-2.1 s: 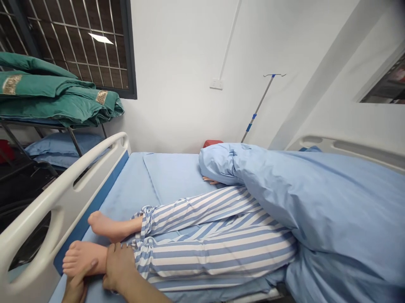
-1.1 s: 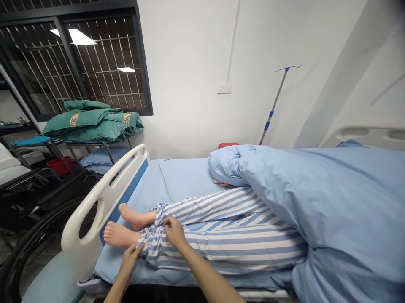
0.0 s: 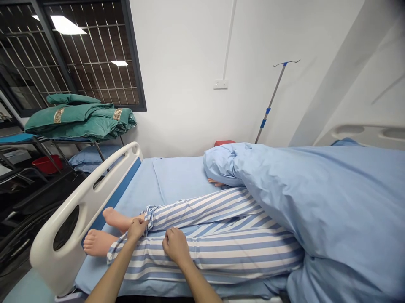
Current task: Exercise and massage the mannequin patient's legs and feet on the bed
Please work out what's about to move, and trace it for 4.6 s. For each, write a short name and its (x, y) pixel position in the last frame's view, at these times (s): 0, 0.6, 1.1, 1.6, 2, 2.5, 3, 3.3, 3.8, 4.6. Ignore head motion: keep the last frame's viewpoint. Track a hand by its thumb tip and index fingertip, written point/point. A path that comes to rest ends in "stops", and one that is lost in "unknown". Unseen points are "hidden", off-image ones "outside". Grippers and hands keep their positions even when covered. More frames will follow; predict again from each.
right hand: (168, 238)/(167, 238) (168, 238)/(167, 239) (168, 238)/(167, 239) (168, 238)/(166, 239) (168, 238)/(167, 239) (158, 221)/(158, 225) (147, 203)/(149, 209) (147, 200)/(149, 208) stops

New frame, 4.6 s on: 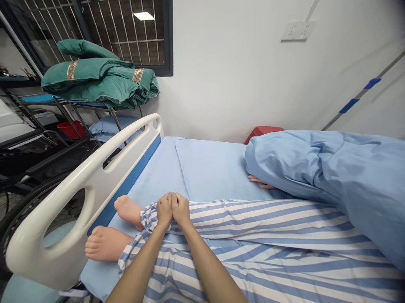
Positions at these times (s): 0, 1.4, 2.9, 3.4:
mannequin leg in striped pajamas: (210, 219) (209, 220) (216, 218) (219, 217)
left hand: (171, 194)/(174, 201) (171, 190)/(173, 200) (184, 193)/(186, 201) (192, 189)/(194, 199)
right hand: (173, 193)/(172, 205) (179, 190)/(176, 201) (191, 191)/(188, 202) (201, 189)/(196, 201)

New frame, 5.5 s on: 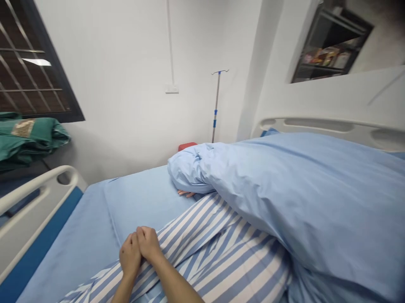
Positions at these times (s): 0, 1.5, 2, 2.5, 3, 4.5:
mannequin leg in striped pajamas: (155, 251) (154, 258) (153, 258) (154, 255) (155, 255) (164, 246)
left hand: (135, 233)/(140, 240) (154, 226)/(158, 227) (157, 225)/(159, 235) (163, 217)/(166, 225) (166, 219)/(168, 228) (186, 201)/(190, 208)
right hand: (140, 228)/(137, 241) (153, 219)/(156, 232) (160, 218)/(162, 230) (165, 212)/(166, 224) (169, 210)/(171, 222) (188, 193)/(191, 202)

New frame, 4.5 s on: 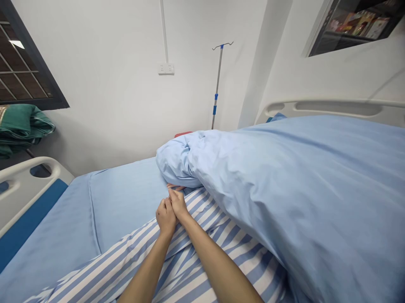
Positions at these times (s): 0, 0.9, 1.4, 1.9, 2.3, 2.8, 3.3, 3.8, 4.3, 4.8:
mannequin leg in striped pajamas: (133, 251) (137, 249) (136, 249) (142, 245) (140, 247) (132, 254) (118, 268) (94, 291) (84, 294) (85, 292)
left hand: (166, 197)/(170, 206) (170, 188)/(175, 195) (178, 191)/(181, 197) (179, 185)/(185, 189) (181, 186)/(185, 194) (174, 193)/(177, 203) (27, 300)/(35, 301) outside/(38, 297) outside/(40, 295) outside/(44, 295)
right hand: (169, 189)/(172, 198) (174, 185)/(171, 195) (180, 185)/(177, 191) (188, 180)/(184, 189) (187, 180)/(185, 185) (190, 180)/(186, 187) (184, 189)/(185, 194) (77, 267)/(86, 280) (14, 298)/outside (17, 296)/outside

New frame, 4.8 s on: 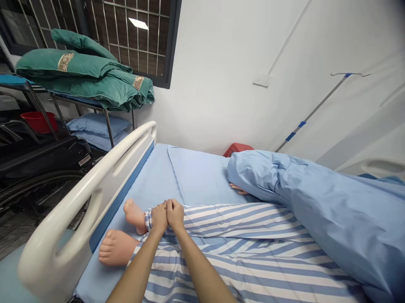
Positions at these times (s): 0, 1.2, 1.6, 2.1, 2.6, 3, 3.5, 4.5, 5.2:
mannequin leg in striped pajamas: (202, 221) (204, 220) (206, 219) (204, 219) (206, 218) (205, 217) (206, 216) (210, 217) (210, 218)
left hand: (166, 206)/(168, 207) (171, 201)/(171, 206) (181, 191)/(182, 200) (180, 199)/(181, 203) (189, 194)/(189, 202) (191, 196)/(192, 204) (196, 196)/(196, 204) (209, 194)/(209, 202) (217, 195)/(216, 201)
right hand: (170, 200)/(169, 209) (174, 197)/(173, 206) (185, 192)/(180, 200) (183, 194)/(181, 200) (196, 191)/(192, 201) (198, 190)/(196, 199) (203, 194)/(201, 203) (216, 192)/(214, 201) (221, 193)/(219, 199)

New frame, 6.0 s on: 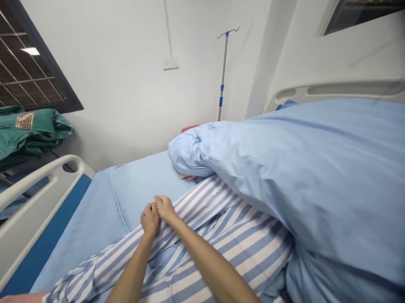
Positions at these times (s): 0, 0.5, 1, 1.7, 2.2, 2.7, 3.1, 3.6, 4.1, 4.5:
mannequin leg in striped pajamas: (142, 244) (145, 242) (147, 240) (149, 240) (154, 238) (153, 239) (155, 234) (157, 235) stops
left hand: (153, 204)/(156, 210) (147, 206)/(147, 217) (147, 210)/(146, 220) (165, 198)/(169, 204) (169, 190)/(173, 197) (176, 189)/(181, 195) (178, 187)/(183, 194) (185, 181)/(189, 186) (187, 178)/(192, 183) (192, 175)/(197, 178)
right hand: (156, 195)/(157, 206) (159, 196)/(160, 207) (160, 195)/(160, 205) (165, 191)/(165, 200) (171, 187)/(172, 196) (179, 180)/(180, 189) (182, 183)/(182, 192) (190, 174)/(190, 183) (192, 173)/(188, 180) (197, 170)/(193, 177)

